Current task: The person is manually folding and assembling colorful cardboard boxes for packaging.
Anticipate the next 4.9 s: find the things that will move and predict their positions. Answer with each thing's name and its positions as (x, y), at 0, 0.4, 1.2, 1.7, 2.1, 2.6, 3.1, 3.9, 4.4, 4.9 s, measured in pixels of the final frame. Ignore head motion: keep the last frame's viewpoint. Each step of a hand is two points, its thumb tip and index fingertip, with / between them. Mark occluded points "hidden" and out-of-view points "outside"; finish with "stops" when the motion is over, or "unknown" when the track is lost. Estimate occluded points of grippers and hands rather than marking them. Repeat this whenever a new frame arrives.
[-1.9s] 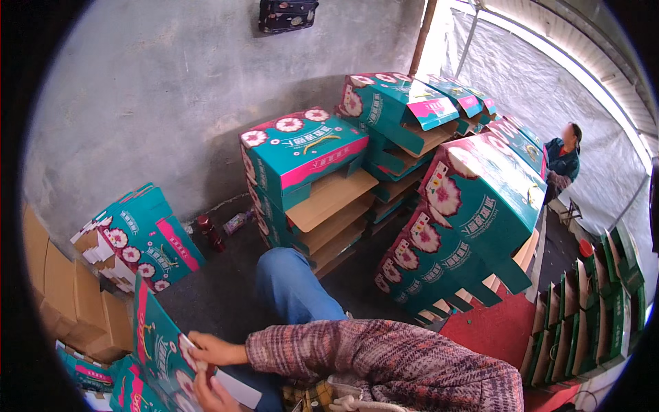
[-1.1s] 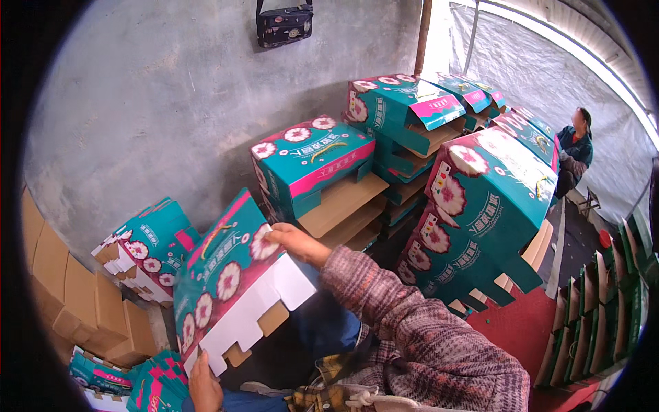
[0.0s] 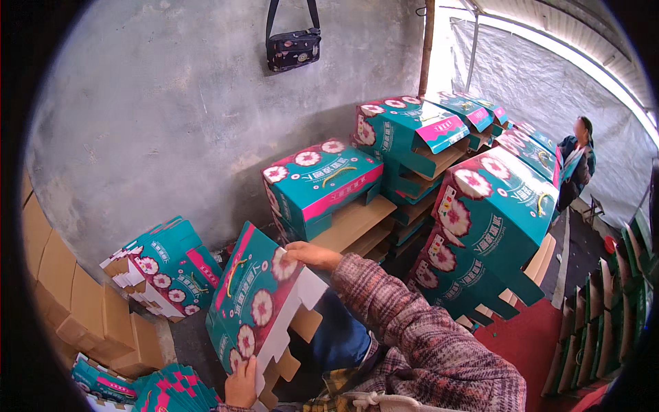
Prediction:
teal and pink cardboard gift box: (257, 304) (250, 322) (233, 339) (226, 319) (233, 319) (233, 319) (232, 317) (224, 322) (228, 334) (229, 337)
left hand: (255, 375)/(251, 357) (243, 357)/(234, 346) (235, 367)/(227, 361) (233, 367)/(216, 349) (252, 367)/(233, 341) (261, 357)/(241, 337) (271, 366)/(252, 349) (261, 348)/(249, 339) (237, 370)/(223, 366) (247, 362)/(229, 356)
right hand: (284, 254)/(280, 259) (245, 279)/(239, 282) (240, 327)/(235, 318) (222, 280)/(222, 281) (223, 278)/(218, 270) (221, 276)/(217, 263) (222, 276)/(221, 270) (215, 274)/(223, 256) (219, 279)/(234, 291) (255, 324)/(236, 316)

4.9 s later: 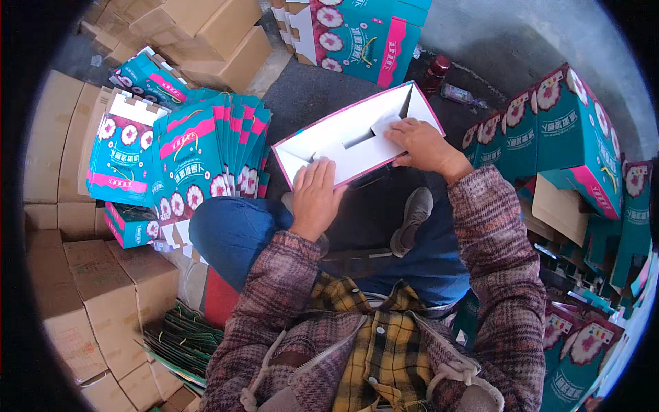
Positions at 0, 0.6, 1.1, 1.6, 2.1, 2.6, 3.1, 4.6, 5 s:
teal and pink cardboard gift box: (355, 139) (355, 142) (363, 165) (358, 104) (374, 161) (369, 162) (355, 142) (357, 144) (360, 146)
left hand: (342, 183)/(331, 158) (268, 149)/(256, 140) (282, 153)/(294, 154) (236, 136)/(252, 124) (280, 147)/(307, 150) (301, 145)/(304, 147) (332, 154)/(315, 146) (293, 149)/(299, 152) (324, 168)/(302, 144)
right hand: (397, 158)/(388, 129) (428, 86)/(428, 91) (425, 114)/(411, 131) (464, 86)/(438, 93) (446, 104)/(425, 117) (417, 127)/(427, 122) (410, 112)/(426, 112) (409, 122)/(423, 99) (409, 122)/(421, 106)

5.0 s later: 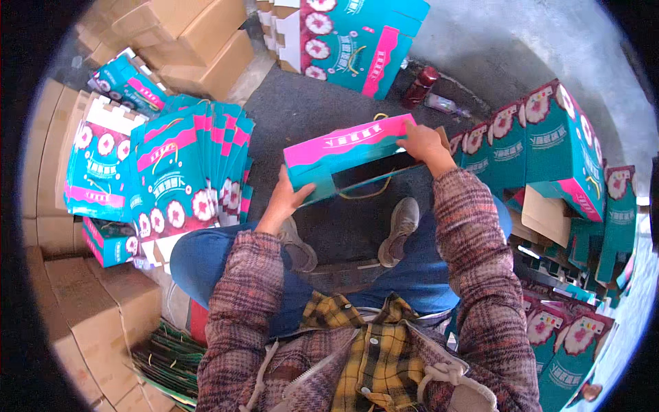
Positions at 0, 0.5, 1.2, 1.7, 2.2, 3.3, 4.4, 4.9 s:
teal and pink cardboard gift box: (355, 160) (354, 157) (356, 144) (556, 107) (605, 174) (602, 167) stops
teal and pink cardboard gift box: (171, 185) (171, 185) (171, 185) (171, 185) (171, 185) (171, 185) (171, 185) (185, 179)
left hand: (314, 181)/(290, 156) (308, 183)/(291, 157) (309, 169)/(300, 171) (441, 146)/(439, 127) (577, 195)/(587, 149) (400, 275)/(420, 237) (236, 221)/(239, 215) (220, 238)/(222, 237)
right hand: (400, 133)/(412, 117) (412, 171)/(416, 151) (409, 133)/(420, 121) (598, 218)/(618, 204) (607, 235)/(611, 230) unknown

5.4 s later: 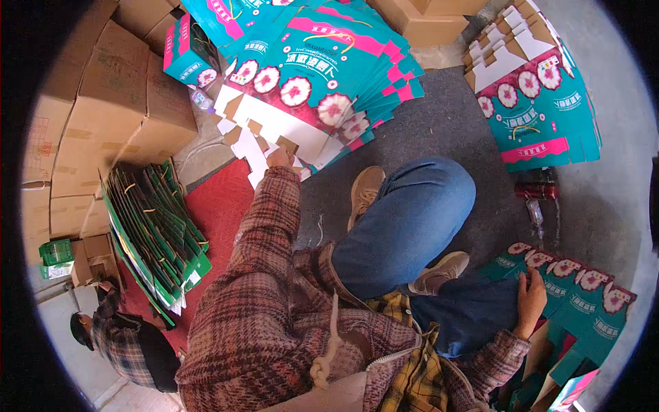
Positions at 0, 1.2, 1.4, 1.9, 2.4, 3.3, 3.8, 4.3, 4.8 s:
teal and pink cardboard gift box: (306, 70) (513, 154) (538, 220) (505, 272) (510, 249) (501, 255) (494, 243) stops
left hand: (286, 139)/(287, 142) (515, 215)/(525, 198) (528, 250)/(527, 247) (453, 207)/(496, 200) (459, 252)/(485, 241) (452, 242)/(483, 226) (431, 242)/(475, 239) (432, 248)/(457, 241) (456, 282)/(475, 258)
right hand: (526, 274)/(532, 268) (540, 268)/(532, 246) (556, 284)/(552, 266) (563, 307)/(556, 291) (565, 289)/(552, 258) (547, 256)/(543, 248) (541, 238)/(539, 233) (541, 240)/(552, 222) (539, 247)/(537, 228)

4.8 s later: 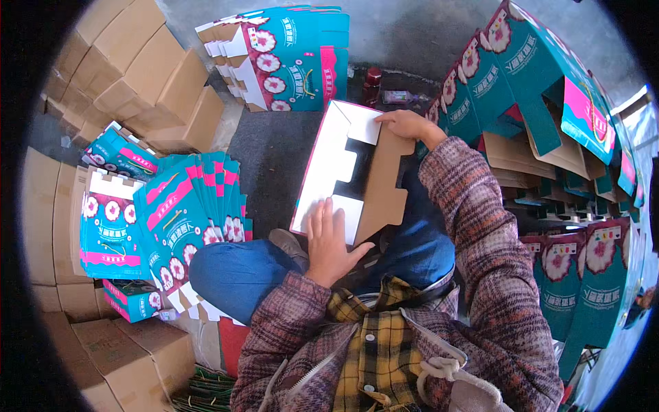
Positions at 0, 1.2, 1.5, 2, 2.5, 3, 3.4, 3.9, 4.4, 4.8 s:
teal and pink cardboard gift box: (352, 173) (314, 161) (307, 167) (307, 170) (302, 175) (336, 187) (305, 138) (331, 175) stops
left hand: (360, 235)/(344, 208) (289, 207)/(279, 208) (295, 205)/(270, 189) (316, 209)/(299, 189) (277, 203)/(252, 192) (255, 197)/(273, 194) (239, 192)/(247, 180) (257, 194)/(273, 193) (281, 188)/(284, 189) (299, 192)/(285, 191)
right hand: (396, 122)/(378, 117) (363, 136)/(361, 126) (354, 130)/(362, 120) (354, 172)/(336, 144) (349, 140)/(351, 126) (376, 111)/(374, 132) (394, 92)/(382, 108) (373, 112)/(369, 128) (375, 150)/(375, 143) (353, 131)/(368, 132)

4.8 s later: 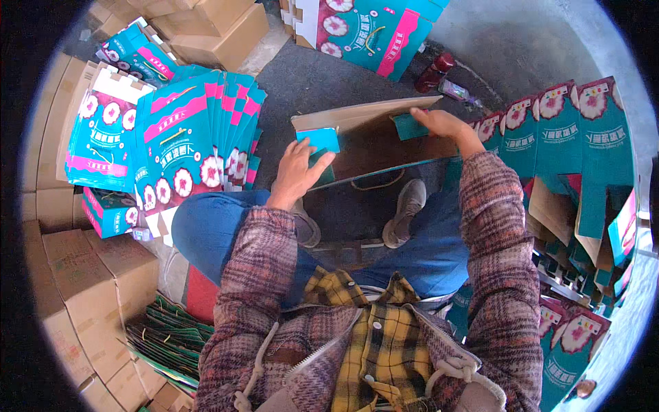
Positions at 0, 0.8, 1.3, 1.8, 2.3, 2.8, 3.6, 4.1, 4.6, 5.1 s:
teal and pink cardboard gift box: (371, 142) (371, 146) (369, 144) (368, 149) (376, 146) (371, 144) (348, 134) (375, 139) stops
left hand: (331, 154)/(313, 145) (300, 148)/(302, 143) (323, 144)/(292, 135) (334, 165)/(297, 132) (310, 146)/(310, 145) (320, 160)/(315, 153) (313, 139)/(298, 128) (283, 119)/(287, 120) (317, 118)/(301, 102) (441, 227)/(440, 175)
right hand: (412, 111)/(422, 117) (419, 139)/(432, 116) (418, 138)/(431, 116) (426, 138)/(425, 133) (415, 130)/(433, 118) (416, 132)/(428, 127) (413, 139)/(430, 125) (456, 145)/(470, 125) (469, 266)/(460, 264) (472, 293)/(469, 288)

